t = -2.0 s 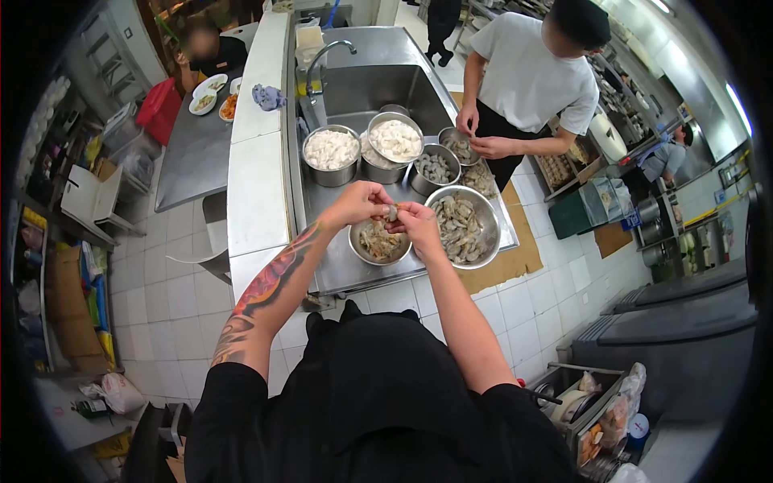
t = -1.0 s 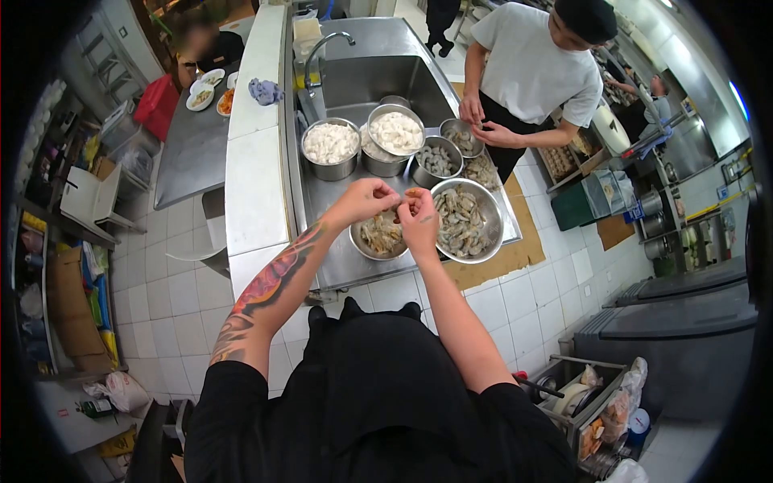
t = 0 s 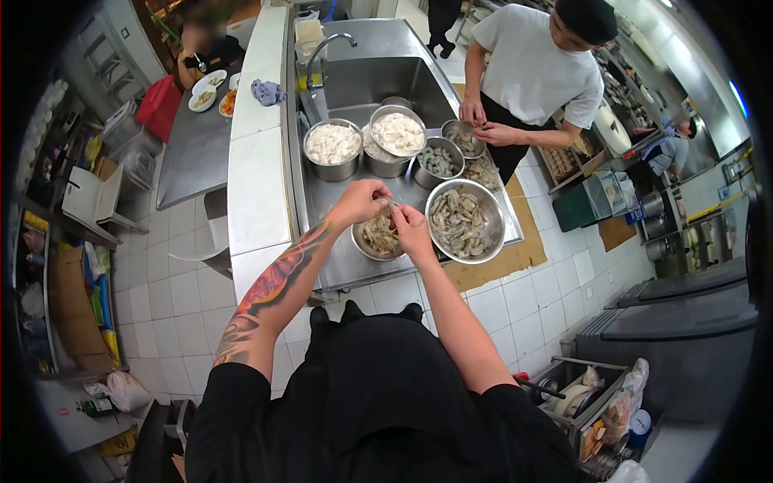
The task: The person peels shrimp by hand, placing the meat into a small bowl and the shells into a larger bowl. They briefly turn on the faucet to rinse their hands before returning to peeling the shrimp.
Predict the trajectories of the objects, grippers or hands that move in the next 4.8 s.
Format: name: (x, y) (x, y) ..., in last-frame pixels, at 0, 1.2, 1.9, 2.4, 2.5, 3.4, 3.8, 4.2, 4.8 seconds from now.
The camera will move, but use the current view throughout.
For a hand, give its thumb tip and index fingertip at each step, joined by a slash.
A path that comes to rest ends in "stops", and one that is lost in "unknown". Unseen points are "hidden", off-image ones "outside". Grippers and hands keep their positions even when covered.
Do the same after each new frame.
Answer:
raw grey shrimp: (393, 205) (434, 224) hidden hidden hidden hidden hidden hidden hidden
left hand: (386, 198)/(387, 194) (393, 201)/(395, 176) (371, 207)/(368, 196) (376, 195)/(375, 185) (374, 200)/(371, 191) (366, 211)/(362, 197) (365, 206)/(362, 194) stops
right hand: (392, 206)/(389, 213) (436, 225)/(435, 221) (459, 207)/(454, 207) (418, 136)/(406, 140) (392, 104)/(380, 110) (354, 59)/(353, 67) (352, 52)/(350, 54) stops

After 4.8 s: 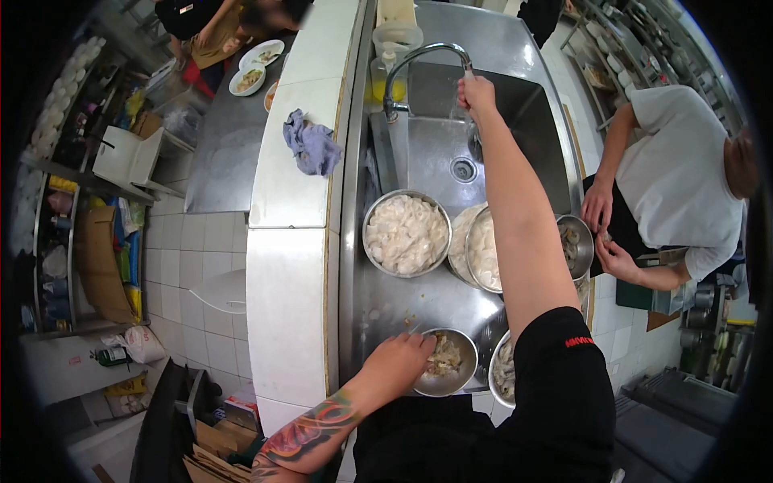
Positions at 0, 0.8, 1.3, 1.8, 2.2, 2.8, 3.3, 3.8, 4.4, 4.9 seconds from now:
left hand: (429, 362)/(432, 337) (456, 115)/(460, 114) (461, 146)/(454, 131) (454, 147)/(446, 133) (458, 139)/(452, 130) (427, 180)/(421, 162) (452, 151)/(449, 122) (479, 294)/(487, 264) (451, 388)/(463, 368) (449, 379)/(460, 363)
right hand: (462, 72)/(458, 78) (451, 97)/(437, 102) (473, 81)/(465, 79) (460, 77)/(457, 80) (448, 84)/(435, 88) (421, 106)/(421, 118) (408, 101)/(414, 97) (535, 254)/(524, 251) (534, 377)/(533, 372) (546, 375)/(544, 369)

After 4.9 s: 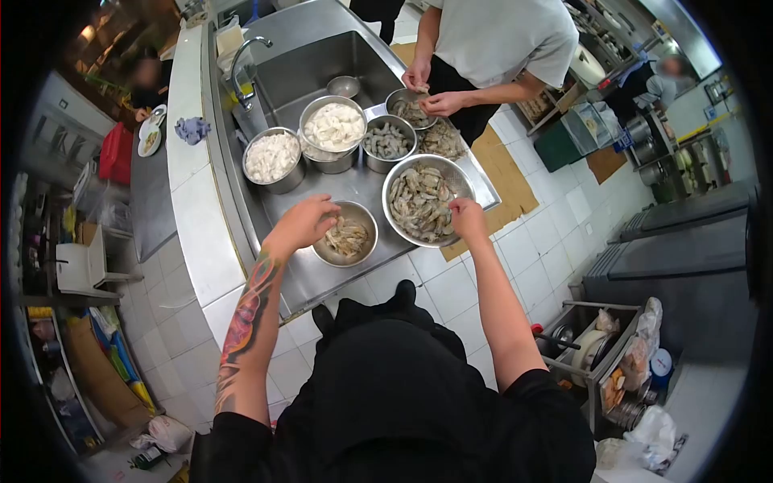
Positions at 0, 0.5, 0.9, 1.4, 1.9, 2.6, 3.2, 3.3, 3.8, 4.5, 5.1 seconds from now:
raw grey shrimp: hidden hidden (447, 203) (352, 217) (332, 209) (325, 216) (331, 215) (329, 220) (335, 215) stops
left hand: (333, 220)/(337, 206) (333, 230)/(336, 218) (333, 232)/(336, 219) (348, 220)/(355, 205) (321, 206)/(330, 198) (324, 202)/(325, 204) (320, 208)/(319, 203) (318, 214)/(320, 207) (327, 208)/(325, 202) (325, 206)/(325, 202) (323, 202)/(325, 198)
right hand: (454, 206)/(450, 203) (442, 214)/(441, 208) (451, 200)/(454, 196) (356, 214)/(355, 210) (325, 210)/(330, 217) (328, 211)/(326, 219) (340, 215)/(337, 219) (341, 222)/(345, 215) (333, 214)/(332, 207) (337, 206)/(330, 203) (335, 204)/(330, 201)

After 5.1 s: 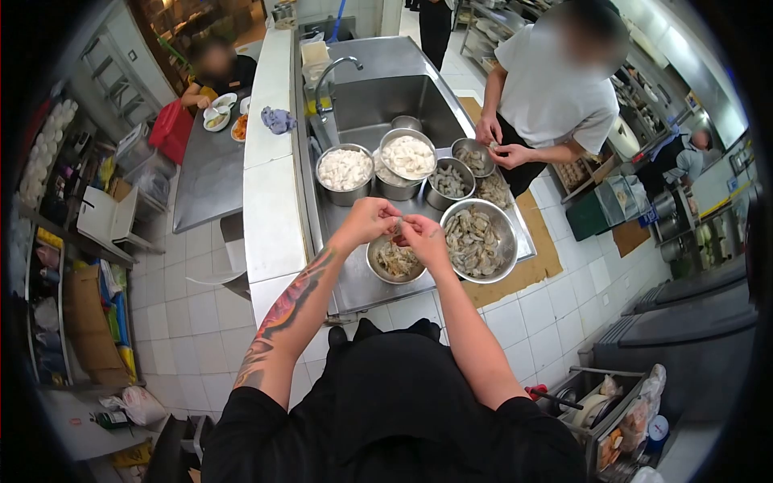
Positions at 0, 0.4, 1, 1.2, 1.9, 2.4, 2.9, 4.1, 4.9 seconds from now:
left hand: (396, 216)/(397, 214) (401, 225)/(402, 217) (402, 223)/(401, 218) (393, 217)/(391, 211) (399, 220)/(400, 213) (395, 217)/(399, 213) (407, 231)/(406, 222) (397, 245)/(396, 235) (396, 246)/(394, 238)
right hand: (405, 220)/(399, 218) (411, 226)/(403, 222) (410, 222)/(410, 219) (419, 221)/(417, 219) (409, 226)/(403, 236) (413, 230)/(413, 243) (412, 233)/(405, 228) (472, 225)/(471, 223) (487, 255)/(480, 252)

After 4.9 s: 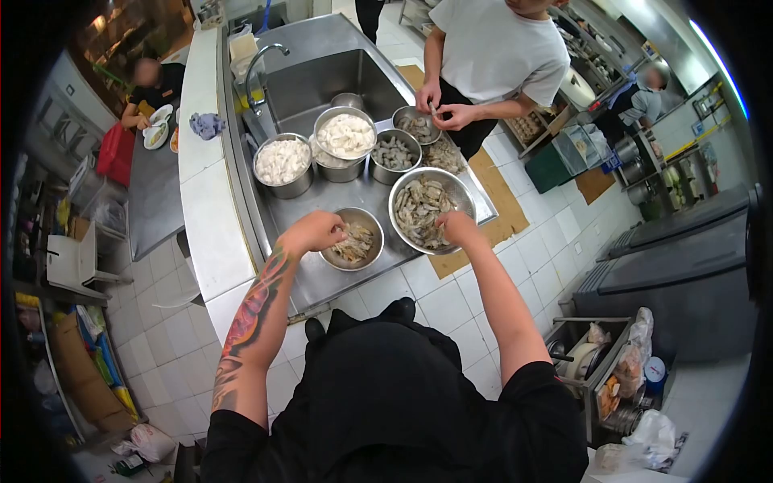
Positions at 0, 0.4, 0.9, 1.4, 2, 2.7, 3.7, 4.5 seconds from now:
raw grey shrimp: hidden (434, 232) (396, 215) (357, 217) (348, 212) (341, 213) (349, 209) (353, 206)
left hand: (344, 233)/(342, 224) (344, 235)/(341, 226) (363, 223)/(365, 211) (349, 223)/(353, 213) (339, 209)/(347, 197) (331, 206)/(338, 195) (343, 201)/(344, 195) (347, 205)/(348, 198)
right hand: (445, 224)/(437, 222) (447, 230)/(442, 230) (398, 207)/(404, 197) (360, 215)/(355, 213) (349, 213)/(347, 210) (349, 230)/(354, 219) (356, 199)/(350, 196) (358, 204)/(356, 202)

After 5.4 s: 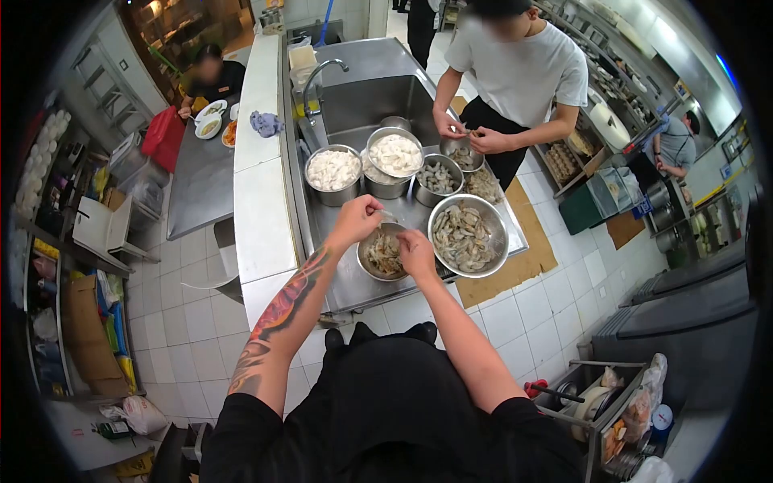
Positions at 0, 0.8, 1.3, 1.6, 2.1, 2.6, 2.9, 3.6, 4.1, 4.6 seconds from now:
raw grey shrimp: (389, 216) (395, 218) (389, 221) (389, 223) (391, 223) (394, 226) (393, 231) (392, 225) (395, 224) (417, 197)
left hand: (378, 212)/(378, 204) (388, 216)/(391, 207) (386, 214)/(387, 211) (386, 218)/(384, 216) (387, 218)/(384, 214) (390, 222)/(389, 220) (389, 218)/(390, 215) (390, 214)/(389, 211) (387, 211)/(390, 205) (392, 208)/(391, 201)
right hand: (408, 229)/(407, 226) (410, 221)/(407, 228) (391, 221)/(390, 214) (391, 222)/(392, 216) (393, 224)/(392, 218) (398, 224)/(397, 218) (400, 223)/(395, 222) (397, 221)/(397, 214) (402, 233)/(397, 232) (420, 197)/(418, 190)

